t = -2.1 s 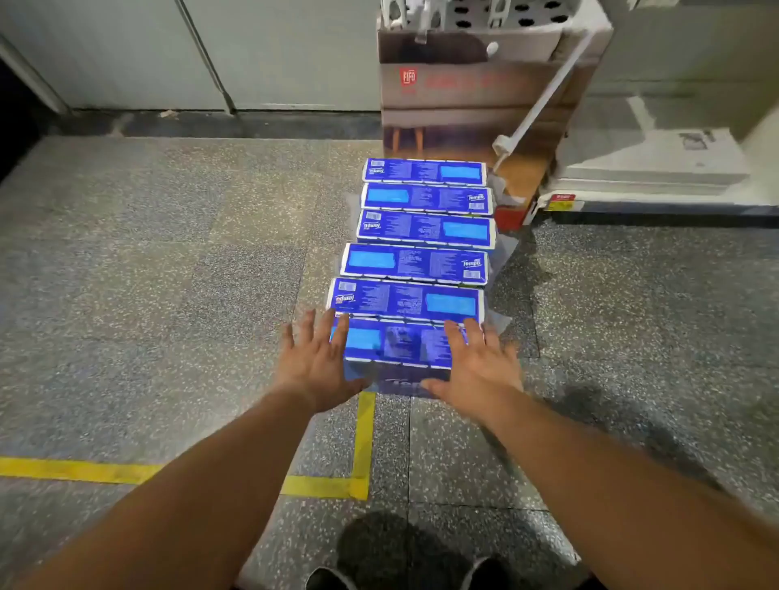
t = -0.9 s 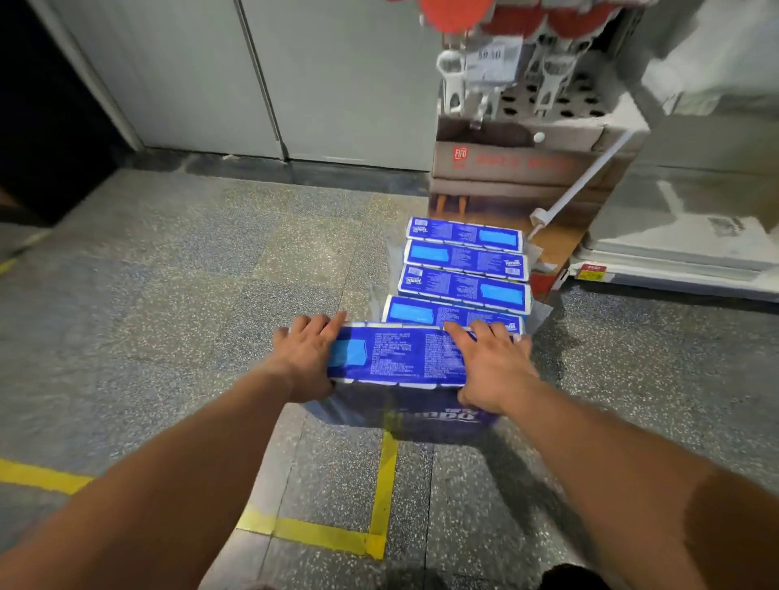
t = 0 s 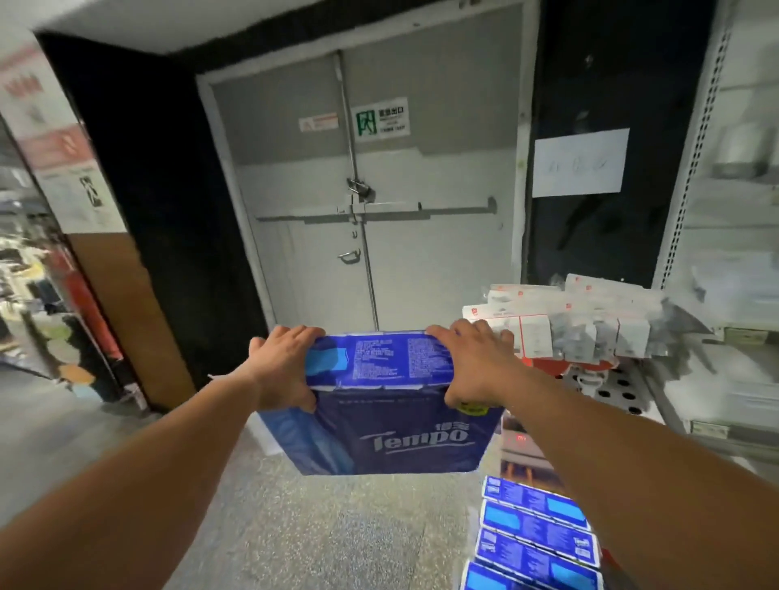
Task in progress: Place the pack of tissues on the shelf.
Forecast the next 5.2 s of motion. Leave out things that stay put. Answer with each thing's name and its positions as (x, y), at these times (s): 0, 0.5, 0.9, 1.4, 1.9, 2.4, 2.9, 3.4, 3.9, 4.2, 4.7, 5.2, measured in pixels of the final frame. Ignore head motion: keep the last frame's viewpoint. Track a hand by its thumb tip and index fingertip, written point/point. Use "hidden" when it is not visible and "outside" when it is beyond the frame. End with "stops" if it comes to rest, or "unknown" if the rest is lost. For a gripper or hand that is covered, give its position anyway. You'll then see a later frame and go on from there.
blue Tempo tissue pack: (380, 401) (219, 306) (34, 280) outside outside outside outside outside outside outside outside outside
left hand: (324, 397)/(327, 331) (147, 321)/(142, 255) outside outside outside outside outside outside outside outside outside unknown
right hand: (441, 399)/(430, 325) (280, 295)/(261, 233) (105, 267)/(78, 208) outside outside outside outside outside outside outside outside outside

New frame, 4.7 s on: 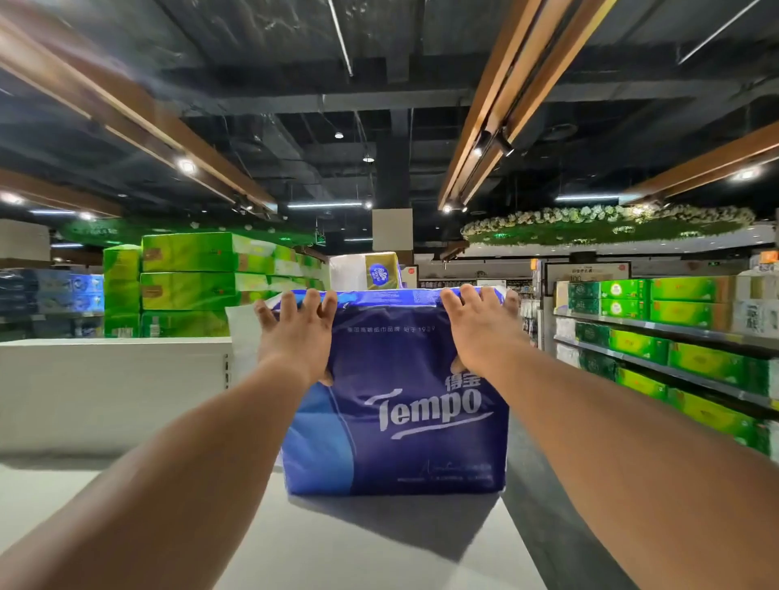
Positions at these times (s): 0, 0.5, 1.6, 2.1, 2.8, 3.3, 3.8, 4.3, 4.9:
blue Tempo tissue pack: (393, 393) (394, 393) (426, 441) hidden hidden hidden hidden hidden hidden
left hand: (336, 379)/(325, 287) (338, 367)/(334, 291) outside unknown
right hand: (457, 353)/(447, 284) (444, 353)/(439, 283) (121, 589)/(163, 507) unknown

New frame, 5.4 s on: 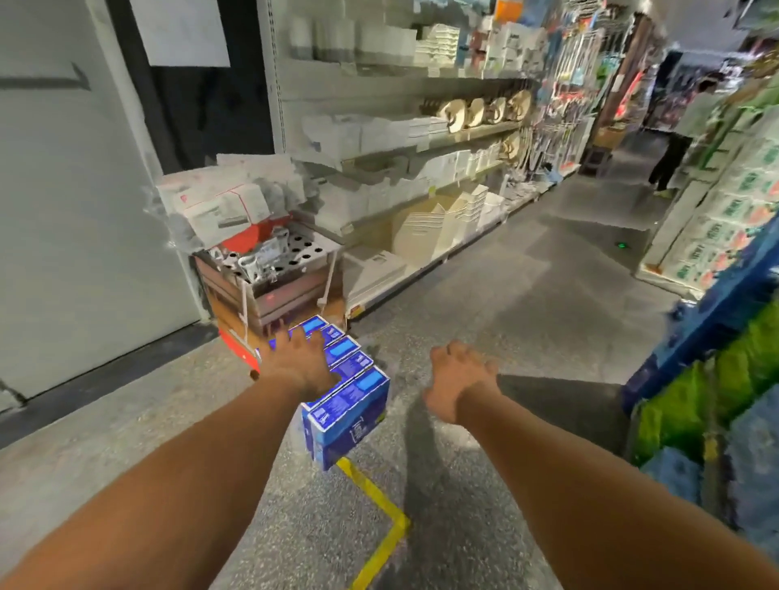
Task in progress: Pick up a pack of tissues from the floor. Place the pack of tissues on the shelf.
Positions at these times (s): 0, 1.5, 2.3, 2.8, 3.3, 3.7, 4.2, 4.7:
blue Tempo tissue pack: (349, 416) (349, 416) (350, 416) (346, 407) (292, 316) (173, 231) outside outside
left hand: (342, 371)/(317, 332) (353, 403)/(327, 388) (356, 422)/(331, 402) (341, 408)/(316, 386) (297, 305)/(258, 271) (180, 204)/(110, 133) outside unknown
right hand: (426, 385)/(437, 355) (378, 387)/(370, 365) (378, 394)/(359, 377) (370, 376)/(347, 358) (337, 270)/(300, 241) (240, 183)/(197, 123) outside outside

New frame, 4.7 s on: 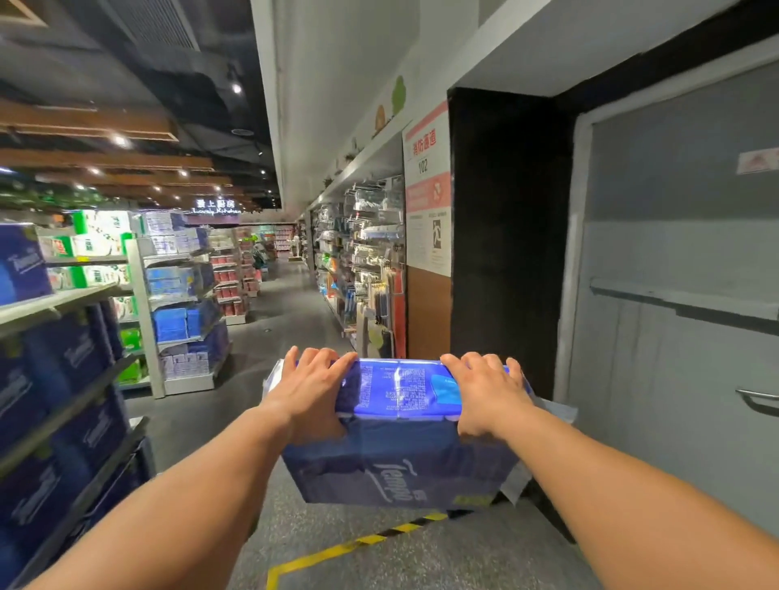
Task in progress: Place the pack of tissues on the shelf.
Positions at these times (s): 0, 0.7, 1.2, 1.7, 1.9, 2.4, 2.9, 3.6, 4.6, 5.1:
blue Tempo tissue pack: (399, 432) (297, 341) (226, 315) (163, 253) (134, 242) (52, 250) outside outside outside (44, 247)
left hand: (351, 426)/(355, 351) (270, 334)/(267, 297) (205, 312)/(196, 280) (153, 265)/(137, 230) (124, 255)/(111, 222) (42, 260)/(31, 235) outside outside outside (54, 263)/(30, 231)
right hand: (448, 429)/(445, 355) (327, 331)/(318, 297) (253, 305)/(239, 280) (190, 257)/(184, 230) (162, 251)/(154, 223) (78, 252)/(63, 225) (25, 256)/(5, 228) outside outside (56, 266)/(36, 242)

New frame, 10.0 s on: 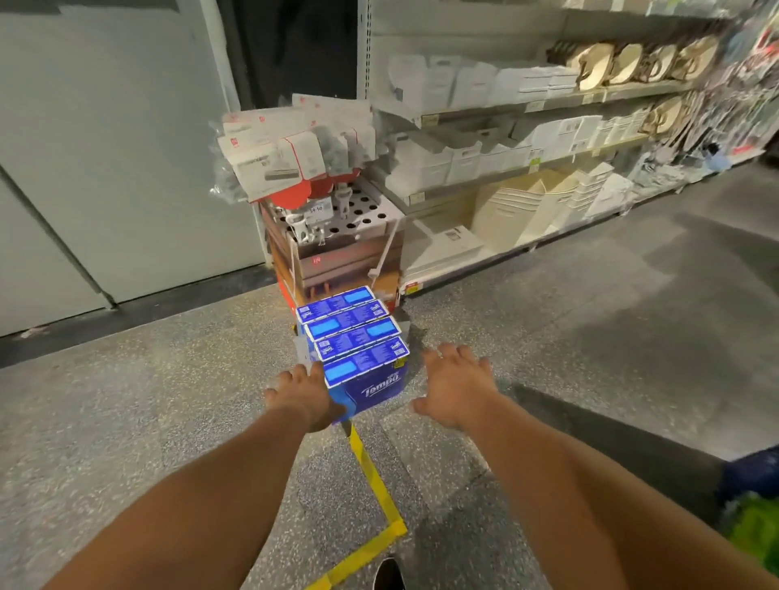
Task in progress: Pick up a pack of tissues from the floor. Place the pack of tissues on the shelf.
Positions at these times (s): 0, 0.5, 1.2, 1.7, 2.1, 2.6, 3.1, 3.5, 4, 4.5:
blue Tempo tissue pack: (368, 376) (368, 376) (364, 375) (361, 381) (362, 379) (340, 293) (299, 120) (155, 112) outside hidden
left hand: (351, 404)/(316, 362) (384, 335)/(348, 313) (369, 372)/(346, 352) (364, 390)/(342, 362) (359, 382)/(344, 359) (338, 281)/(312, 238) (322, 68)/outside (129, 32)/outside outside unknown
right hand: (411, 399)/(426, 349) (419, 321)/(423, 295) (391, 361)/(390, 340) (390, 375)/(383, 345) (393, 365)/(378, 341) (394, 255)/(364, 216) (403, 61)/outside (267, 25)/outside outside unknown

